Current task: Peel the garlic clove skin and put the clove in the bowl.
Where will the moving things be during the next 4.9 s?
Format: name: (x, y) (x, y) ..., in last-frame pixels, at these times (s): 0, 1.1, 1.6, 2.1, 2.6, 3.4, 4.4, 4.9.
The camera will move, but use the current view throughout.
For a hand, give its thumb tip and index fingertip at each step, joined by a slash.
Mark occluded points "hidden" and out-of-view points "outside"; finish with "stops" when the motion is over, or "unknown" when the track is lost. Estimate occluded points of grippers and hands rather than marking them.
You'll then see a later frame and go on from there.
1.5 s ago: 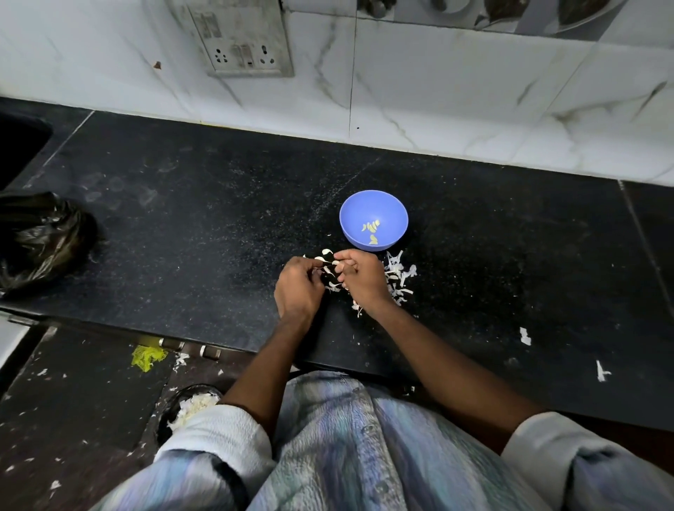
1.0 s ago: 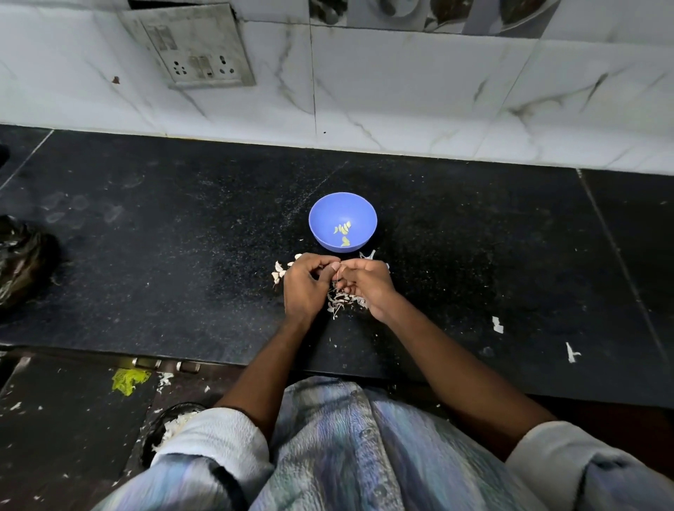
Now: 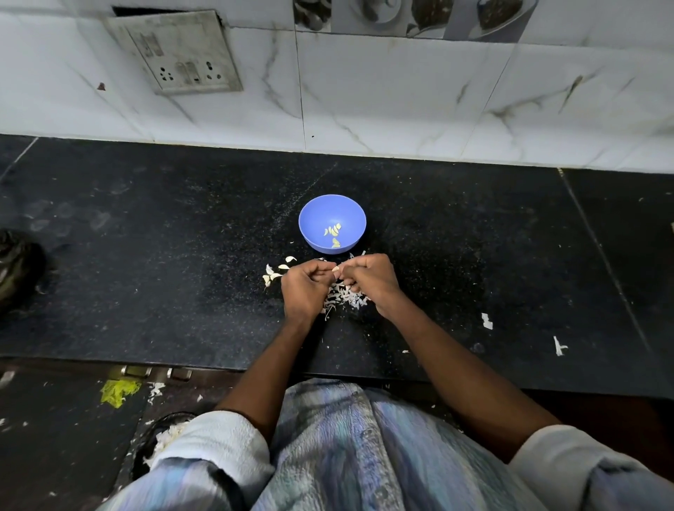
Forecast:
left hand: (339, 275)/(336, 268) (331, 281)/(337, 274) (334, 274)/(334, 267) (339, 276)/(338, 271) (328, 276)/(332, 267) (334, 283)/(335, 278) (324, 276)/(326, 277) (323, 277)/(326, 273)
right hand: (345, 275)/(338, 274) (349, 279)/(341, 279) (344, 272)/(338, 273) (345, 276)/(343, 277) (345, 276)/(342, 280) (344, 275)/(341, 278) (338, 283)/(330, 286) (340, 277)/(331, 282)

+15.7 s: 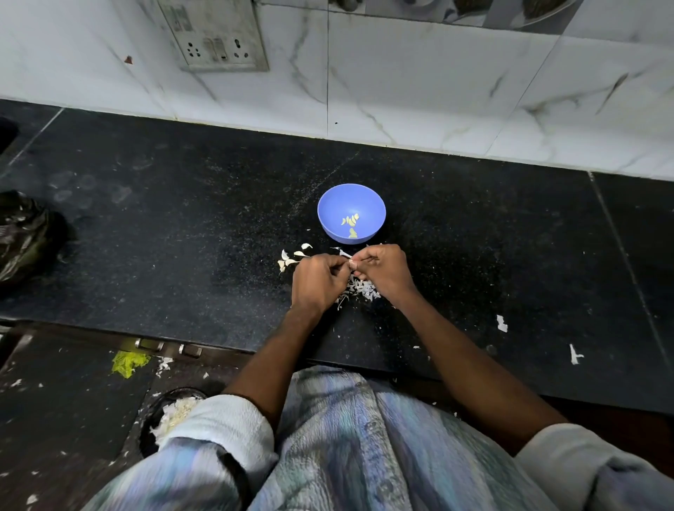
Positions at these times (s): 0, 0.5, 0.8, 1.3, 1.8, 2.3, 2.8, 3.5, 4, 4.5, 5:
left hand: (347, 265)/(346, 270) (345, 263)/(349, 266) (342, 261)/(346, 261) (343, 262)/(347, 264) (342, 259)/(345, 259) (344, 261)/(348, 261) (344, 256)/(347, 258) (343, 257)/(345, 256) (342, 259)/(349, 257) (341, 259)/(342, 258) (348, 259)/(349, 256)

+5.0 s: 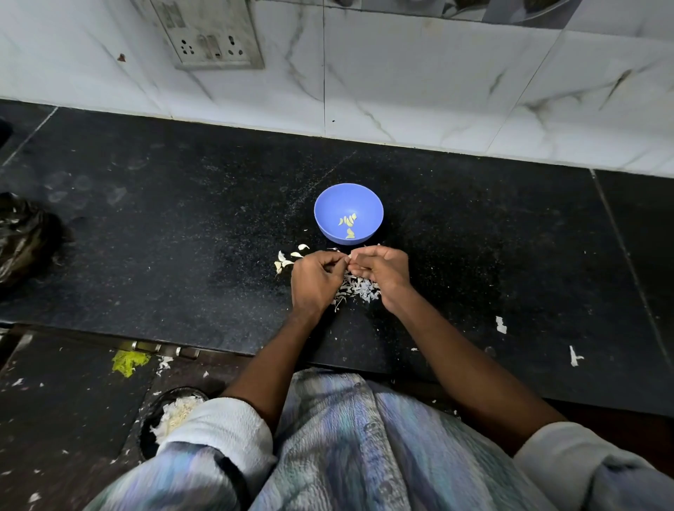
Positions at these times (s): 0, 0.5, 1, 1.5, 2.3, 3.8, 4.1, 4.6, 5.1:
right hand: (354, 261)/(354, 257) (351, 261)/(351, 255) (349, 263)/(348, 256) (348, 261)/(345, 255) (351, 260)/(351, 256) (353, 260)/(351, 242) (349, 262)/(348, 252) (350, 265)/(346, 259) (346, 258)/(344, 249)

